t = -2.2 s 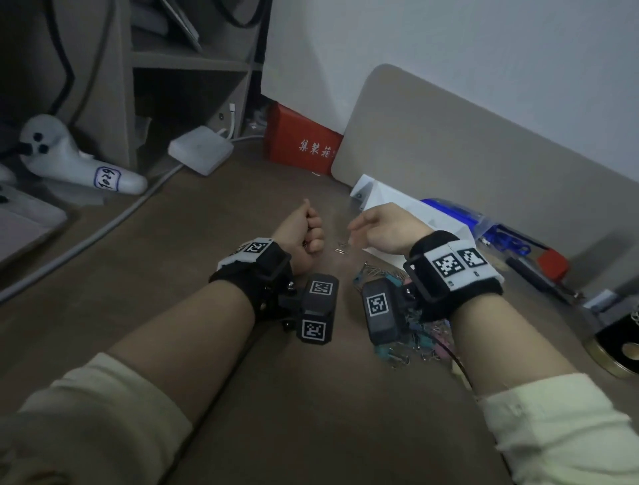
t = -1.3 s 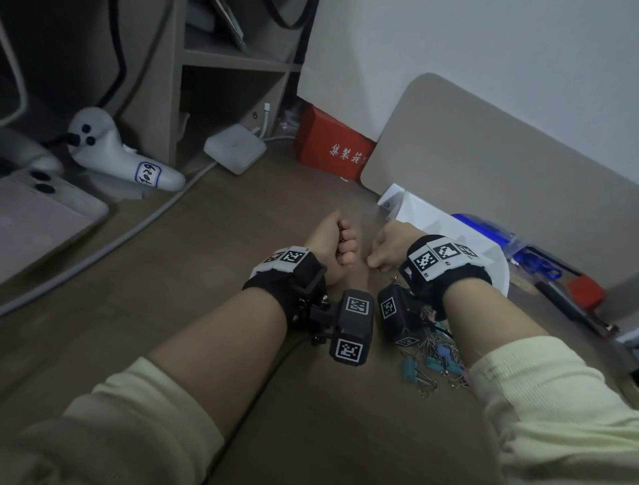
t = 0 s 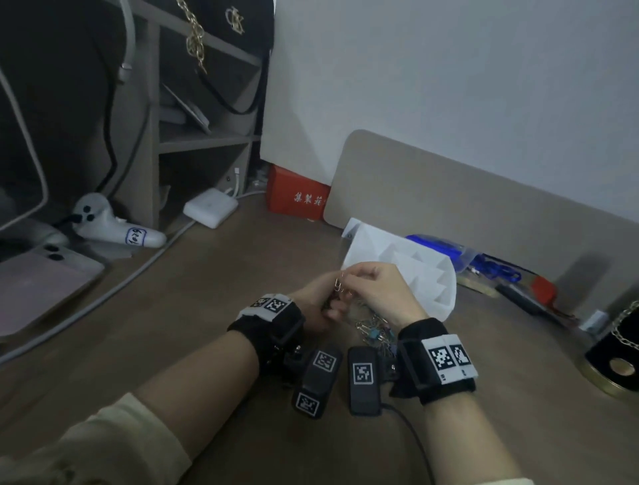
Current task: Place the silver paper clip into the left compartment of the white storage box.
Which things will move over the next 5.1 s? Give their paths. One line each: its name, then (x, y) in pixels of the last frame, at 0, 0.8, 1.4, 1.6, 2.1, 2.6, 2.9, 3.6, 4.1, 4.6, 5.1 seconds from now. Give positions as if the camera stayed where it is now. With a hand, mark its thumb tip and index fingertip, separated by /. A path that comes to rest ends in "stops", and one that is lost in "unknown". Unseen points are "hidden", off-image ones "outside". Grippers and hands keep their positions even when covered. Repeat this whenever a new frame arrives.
bunch of silver paper clips: (330, 299) (330, 295) (327, 297) (327, 296) (328, 295) (329, 296) (330, 296) (318, 287) (320, 289) (322, 289) (331, 296)
silver paper clip: hidden hidden hidden hidden hidden (367, 279) (343, 269) hidden hidden hidden hidden
left hand: (354, 284)/(363, 278) (347, 280)/(343, 288) (348, 281)/(339, 289) (348, 281)/(341, 289) (348, 281)/(344, 289) (347, 284)/(349, 288) (346, 281)/(348, 289) (330, 270)/(325, 278) (332, 270)/(330, 279) (332, 269)/(334, 281) (349, 280)/(347, 291)
right hand: (342, 279)/(340, 281) (378, 266)/(370, 271) (356, 309)/(351, 296) (360, 308)/(361, 305) (356, 310)/(365, 312) (368, 277)/(368, 279) (343, 273)/(349, 269) (349, 294)/(356, 298) (348, 320)/(352, 321) (362, 296)/(360, 302) (339, 284)/(344, 281)

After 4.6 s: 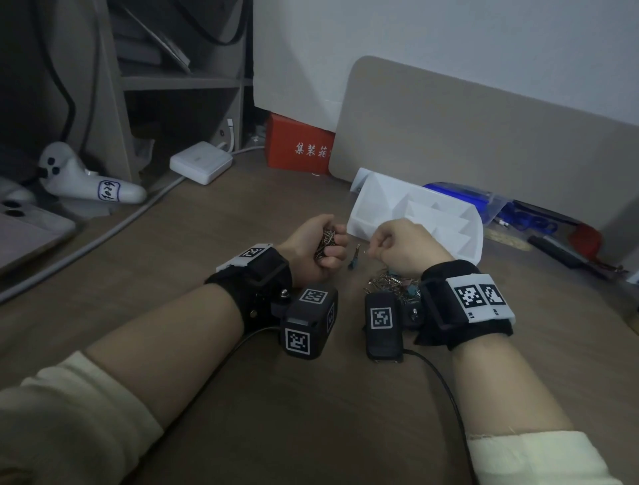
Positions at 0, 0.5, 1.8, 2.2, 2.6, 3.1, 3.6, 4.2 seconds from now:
bunch of silver paper clips: (326, 242) (335, 249) hidden hidden hidden (346, 259) (345, 257) (341, 257)
silver paper clip: hidden hidden hidden hidden hidden (369, 225) (358, 241) hidden
left hand: (337, 220)/(338, 231) (356, 230)/(353, 241) (355, 218)/(349, 236) (355, 220)/(348, 235) (354, 223)/(348, 237) (368, 239)/(371, 256) (365, 236)/(359, 253) (364, 243)/(359, 252)
right hand: (371, 248)/(369, 254) (343, 234)/(349, 230) (381, 276)/(376, 265) (384, 284)/(375, 277) (383, 285)/(384, 281) (371, 230)/(375, 227) (353, 249)/(363, 244) (355, 235)/(351, 239)

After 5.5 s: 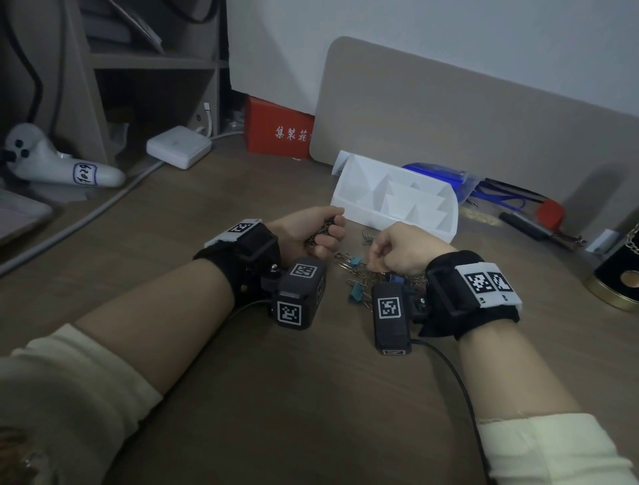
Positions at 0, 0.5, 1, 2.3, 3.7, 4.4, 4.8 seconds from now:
silver paper clip: hidden (363, 242) (354, 207) hidden hidden hidden hidden
left hand: (344, 213)/(337, 221) (346, 214)/(342, 223) (355, 220)/(358, 235) (351, 213)/(345, 229) (366, 137)/(367, 135) (373, 155)/(379, 174) (379, 164)/(383, 185)
right hand: (371, 267)/(370, 269) (370, 240)/(366, 244) (356, 203)/(357, 208) (348, 201)/(337, 210) (424, 132)/(407, 135) (377, 161)/(359, 179) (380, 165)/(355, 182)

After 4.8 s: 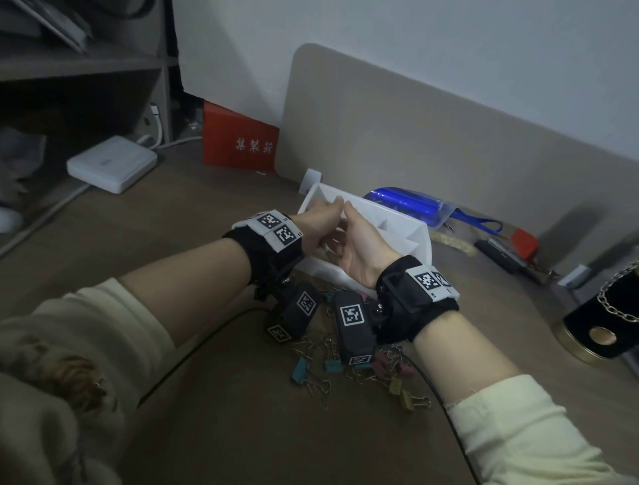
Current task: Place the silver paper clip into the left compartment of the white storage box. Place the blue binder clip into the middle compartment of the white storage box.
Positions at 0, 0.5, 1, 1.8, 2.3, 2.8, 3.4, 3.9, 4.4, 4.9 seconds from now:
silver paper clip: hidden hidden hidden hidden hidden hidden (308, 294) (306, 266) (276, 261) hidden
left hand: (343, 198)/(348, 218) (333, 188)/(340, 211) (322, 180)/(329, 203) (299, 273)/(310, 276) (281, 254)/(284, 262) (283, 253)/(284, 260) (289, 263)/(298, 260) (285, 264)/(295, 266) (276, 266)/(288, 274) (279, 262)/(282, 265)
right hand: (342, 201)/(316, 216) (344, 203)/(319, 212) (360, 211)/(338, 219) (335, 302)/(323, 283) (342, 281)/(333, 271) (315, 313)/(307, 289) (316, 310)/(315, 309) (306, 274)/(309, 269) (288, 255)/(277, 262) (296, 302)/(300, 291)

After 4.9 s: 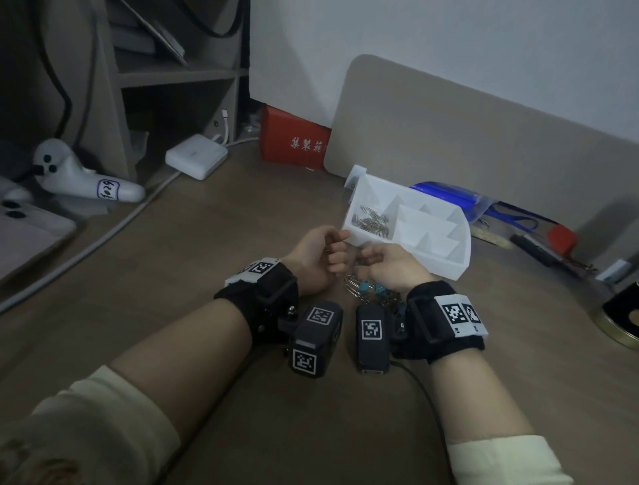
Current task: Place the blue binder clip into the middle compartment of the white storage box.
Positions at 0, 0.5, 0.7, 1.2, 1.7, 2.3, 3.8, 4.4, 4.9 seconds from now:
right hand: (351, 274)/(356, 263) (371, 248)/(373, 249) (373, 265)/(376, 257) (345, 262)/(349, 263) (362, 276)/(356, 279) (370, 244)/(365, 250) (340, 278)/(346, 265) (350, 293)/(353, 273) (354, 291)/(352, 284)

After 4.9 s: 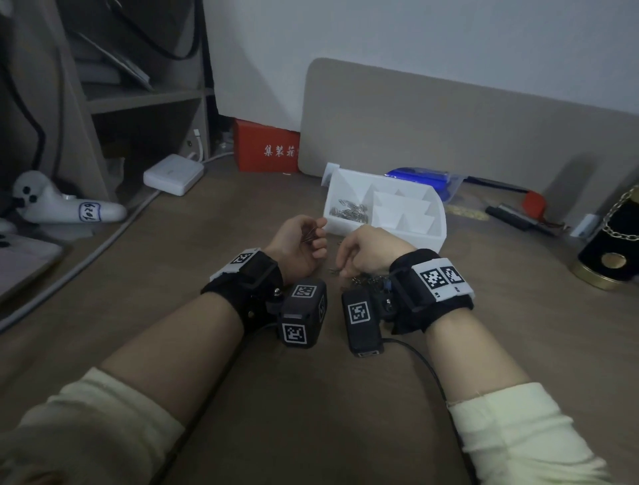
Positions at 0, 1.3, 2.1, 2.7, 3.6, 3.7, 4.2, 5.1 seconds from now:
small bunch of silver paper clips: (308, 236) hidden (319, 245) (320, 243) (321, 242) (322, 243) (328, 248) (326, 246)
silver paper clip: (335, 271) (329, 228) hidden hidden hidden hidden hidden hidden
silver paper clip: hidden hidden hidden hidden hidden (348, 247) (337, 231) (325, 234)
left hand: (318, 226)/(325, 224) (329, 225)/(347, 239) (336, 229)/(334, 238) (333, 229)/(338, 238) (332, 228)/(340, 237) (331, 227)/(340, 237) (337, 228)/(345, 245) (340, 233)/(343, 239)
right hand: (340, 274)/(337, 268) (336, 231)/(335, 230) (339, 226)/(339, 238) (366, 290)/(342, 273) (356, 252)/(353, 254) (356, 245)/(353, 248) (348, 228)/(343, 230) (333, 229)/(327, 231)

